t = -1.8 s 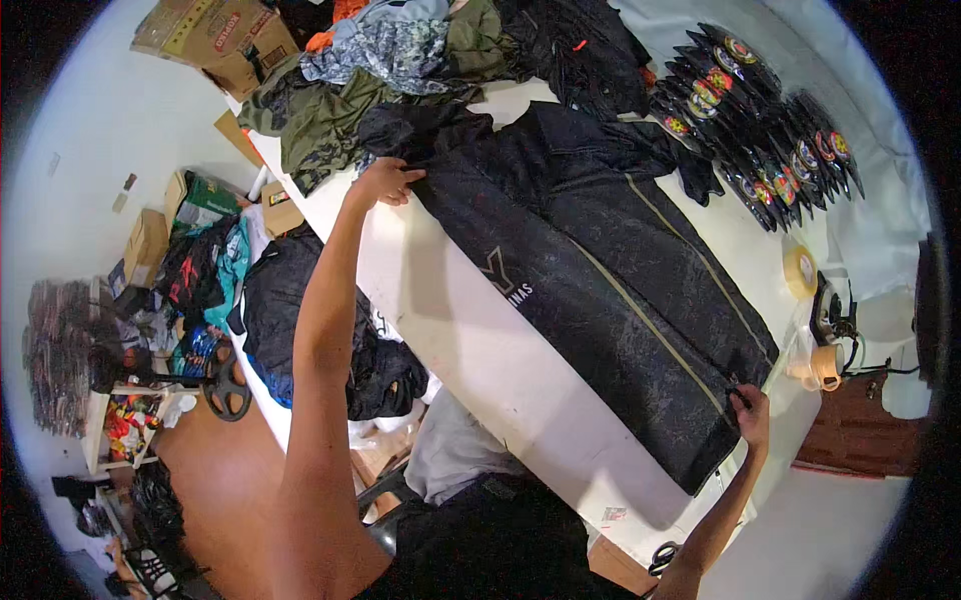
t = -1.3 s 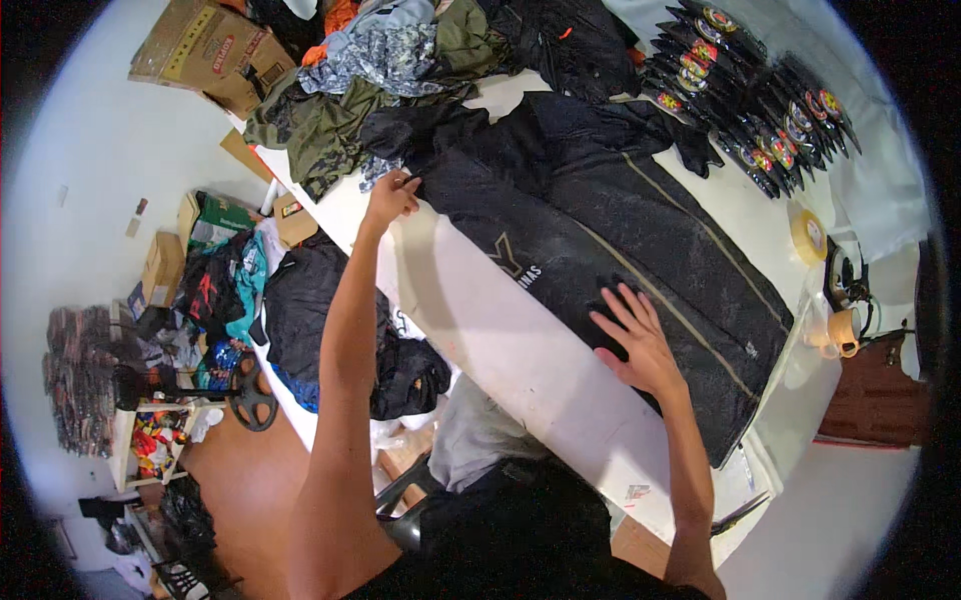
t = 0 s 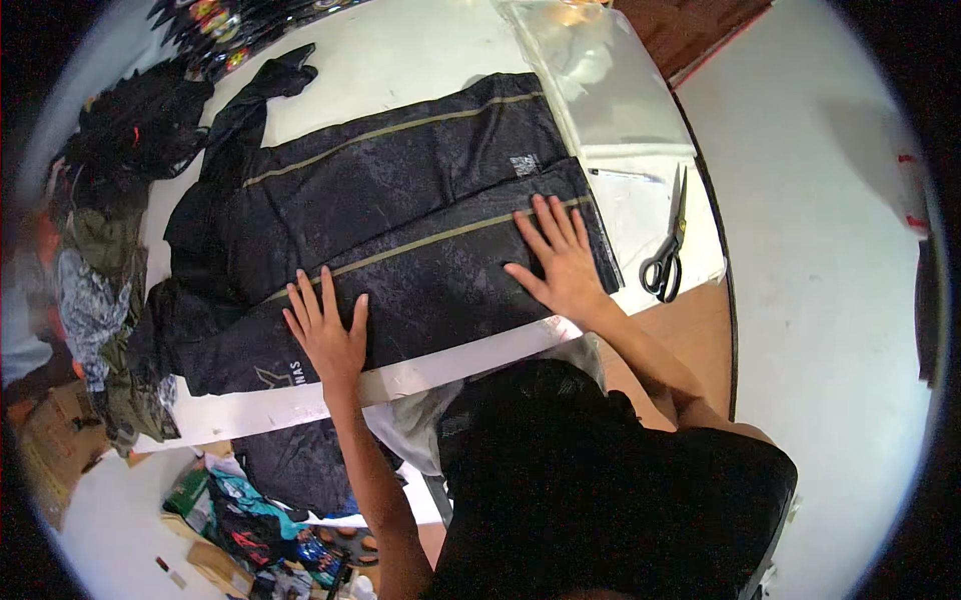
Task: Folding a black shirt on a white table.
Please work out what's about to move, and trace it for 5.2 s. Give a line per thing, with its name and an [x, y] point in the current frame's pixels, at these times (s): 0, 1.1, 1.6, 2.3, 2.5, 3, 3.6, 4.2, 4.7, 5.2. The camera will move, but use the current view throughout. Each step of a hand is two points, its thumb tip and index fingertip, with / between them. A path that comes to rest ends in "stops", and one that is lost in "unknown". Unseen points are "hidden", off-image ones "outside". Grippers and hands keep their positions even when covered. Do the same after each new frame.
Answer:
black long-sleeve shirt with olive stripes: [393, 237] [396, 242] [366, 226] [367, 214] [356, 221] [349, 223] [281, 235] [291, 235] [291, 231] [308, 225]
left hand: [362, 296]/[324, 267] [412, 300]/[377, 274] [421, 270]/[383, 240] [320, 164]/[285, 150] [333, 155]/[300, 137] [241, 191]/[214, 189] [173, 305]/[157, 306] [220, 322]/[194, 333] stops
right hand: [513, 267]/[521, 218] [601, 287]/[611, 260] [500, 262]/[517, 211] [487, 185]/[509, 147] [458, 188]/[475, 146] [485, 188]/[495, 142] [389, 173]/[386, 151] [195, 197]/[188, 191] outside outside

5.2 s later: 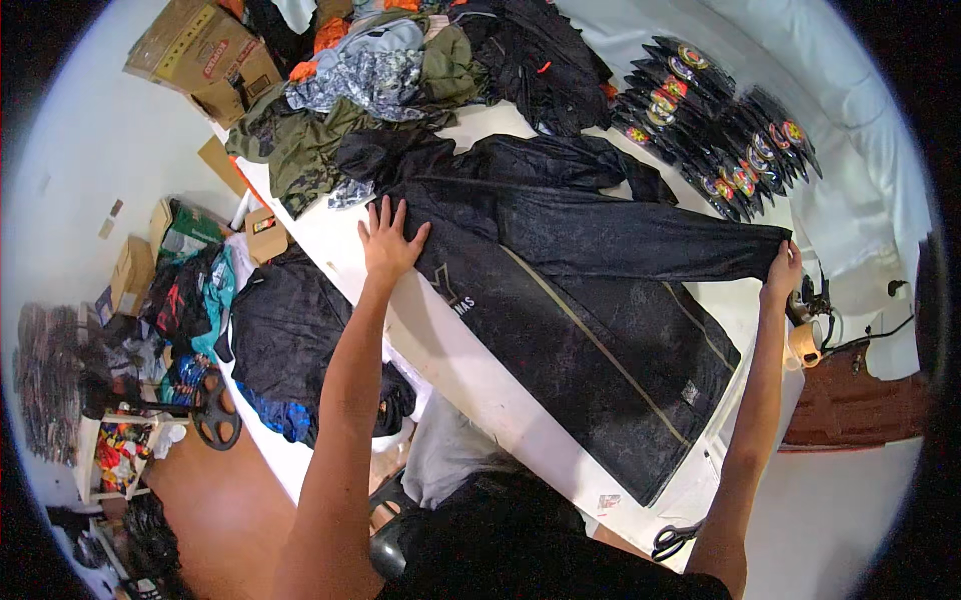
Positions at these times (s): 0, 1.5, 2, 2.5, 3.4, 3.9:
black long-sleeve shirt with olive stripes: [553, 277] [552, 287] [533, 278] [555, 283] [560, 310] [575, 318]
left hand: [427, 226]/[400, 201] [422, 227]/[397, 203] [415, 231]/[388, 206] [423, 225]/[396, 195] [412, 220]/[422, 211] [393, 241]/[400, 228]

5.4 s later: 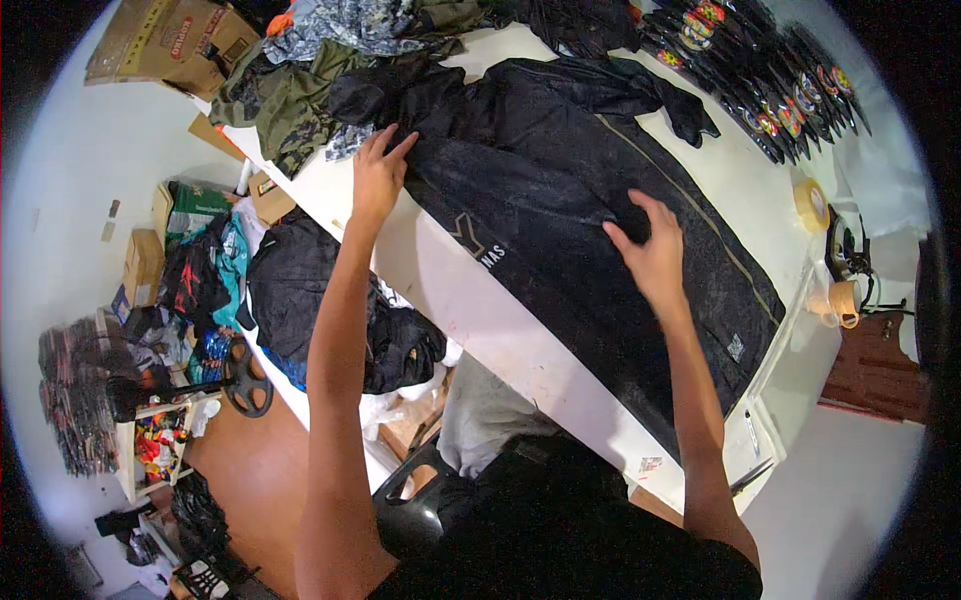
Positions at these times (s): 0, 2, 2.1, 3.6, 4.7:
black long-sleeve shirt with olive stripes: [583, 222] [601, 230] [596, 232] [585, 216] [591, 249]
left hand: [396, 160]/[413, 130] [558, 232]/[547, 192] [535, 219]/[520, 181] [386, 139]/[373, 132] [360, 160]/[353, 158]
right hand: [610, 224]/[632, 192] [645, 356]/[684, 337] [646, 355]/[685, 336] [626, 335]/[655, 306] [631, 392]/[663, 362]

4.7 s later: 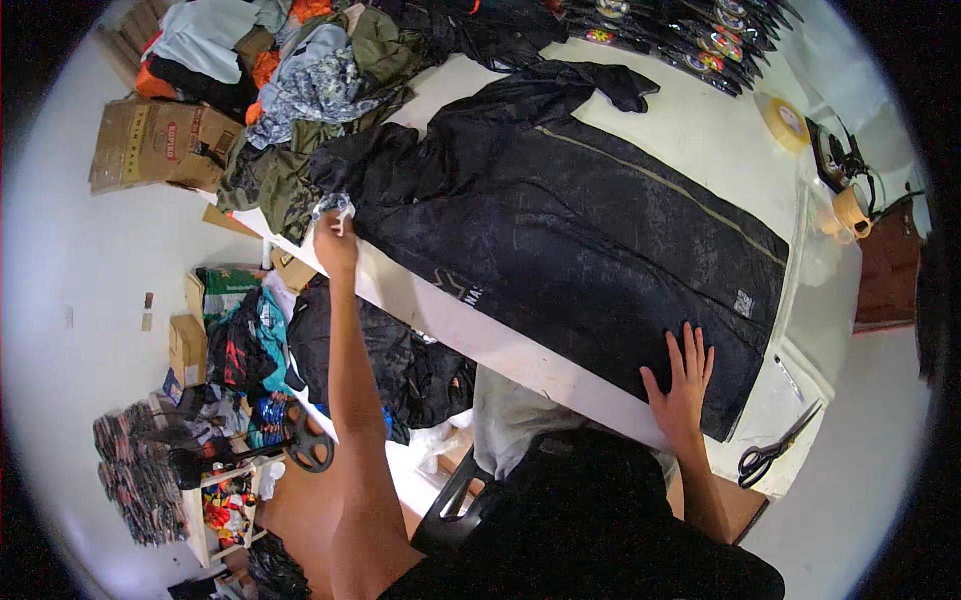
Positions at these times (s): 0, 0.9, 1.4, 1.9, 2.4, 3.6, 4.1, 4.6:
black long-sleeve shirt with olive stripes: [568, 240] [556, 228] [547, 224] [552, 222] stops
left hand: [348, 219]/[342, 219] [409, 154]/[396, 144] [441, 148]/[422, 129] [340, 236]/[341, 236] [356, 232]/[356, 233] [382, 245]/[358, 221] [388, 254]/[362, 228] [379, 248]/[352, 230]
right hand: [647, 367]/[670, 329] [658, 334]/[683, 297] [662, 332]/[685, 295] [663, 330]/[688, 295] [663, 329]/[687, 293] [658, 331]/[684, 294] stops

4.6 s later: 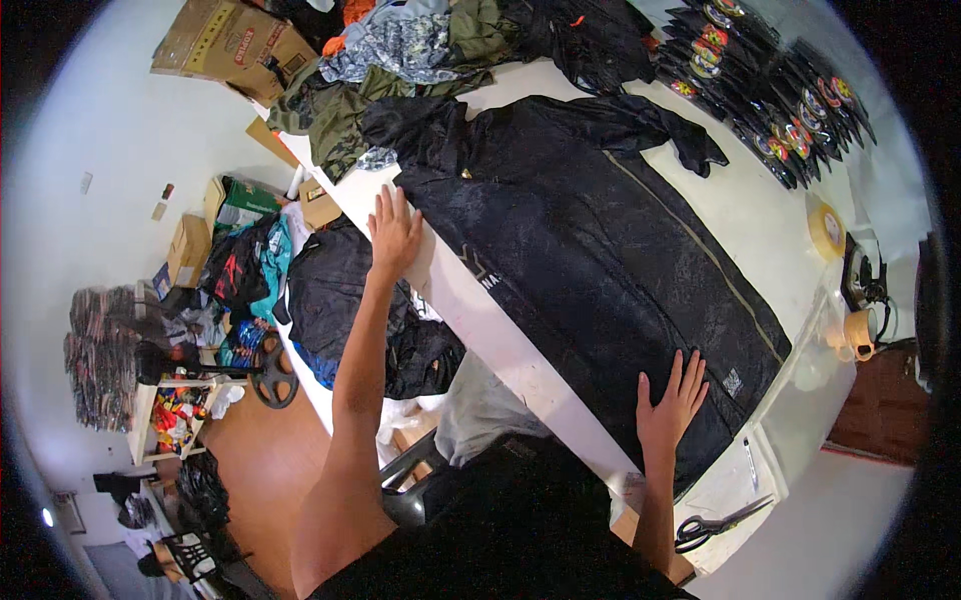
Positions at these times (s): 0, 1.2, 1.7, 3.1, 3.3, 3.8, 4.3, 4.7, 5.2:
black long-sleeve shirt with olive stripes: [589, 252] [595, 258] [601, 285] [606, 325] [616, 328] [616, 333] [605, 317] [586, 306] [567, 279]
left hand: [419, 212]/[399, 187] [529, 134]/[516, 113] [524, 96]/[518, 91] [481, 148]/[480, 127] [575, 263]/[596, 236] [560, 288]/[568, 288] [566, 309]/[577, 291] [548, 299]/[551, 291] [497, 209]/[492, 193]
right hand: [646, 375]/[682, 351] [708, 337]/[732, 320] [762, 344]/[768, 331] [682, 470]/[695, 455] [680, 468]/[691, 454] [684, 472]/[691, 461] [683, 416]/[697, 405] [681, 395]/[722, 382] [639, 215]/[660, 173]

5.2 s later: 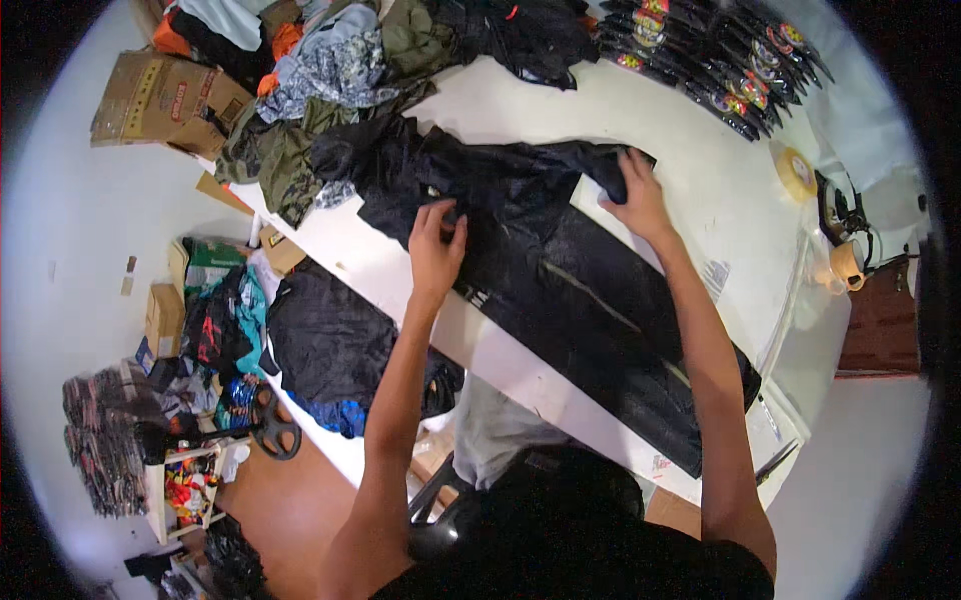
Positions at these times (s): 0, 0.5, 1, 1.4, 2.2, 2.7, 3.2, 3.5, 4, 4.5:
black long-sleeve shirt with olive stripes: [548, 277] [529, 253] [527, 265] [538, 271] [600, 320] [595, 318] [595, 316] [598, 318] [598, 318] [616, 331]
left hand: [463, 222]/[454, 207] [351, 273]/[393, 247] [372, 310]/[362, 293] [463, 388]/[468, 371] unknown
right hand: [606, 196]/[619, 151] [454, 352]/[422, 309] [540, 257]/[553, 219] [541, 269]/[563, 224] [682, 370]/[714, 353] [677, 370]/[714, 352] [657, 404]/[665, 394] [658, 408]/[666, 403] [654, 412]/[662, 405] [681, 420]/[690, 396]

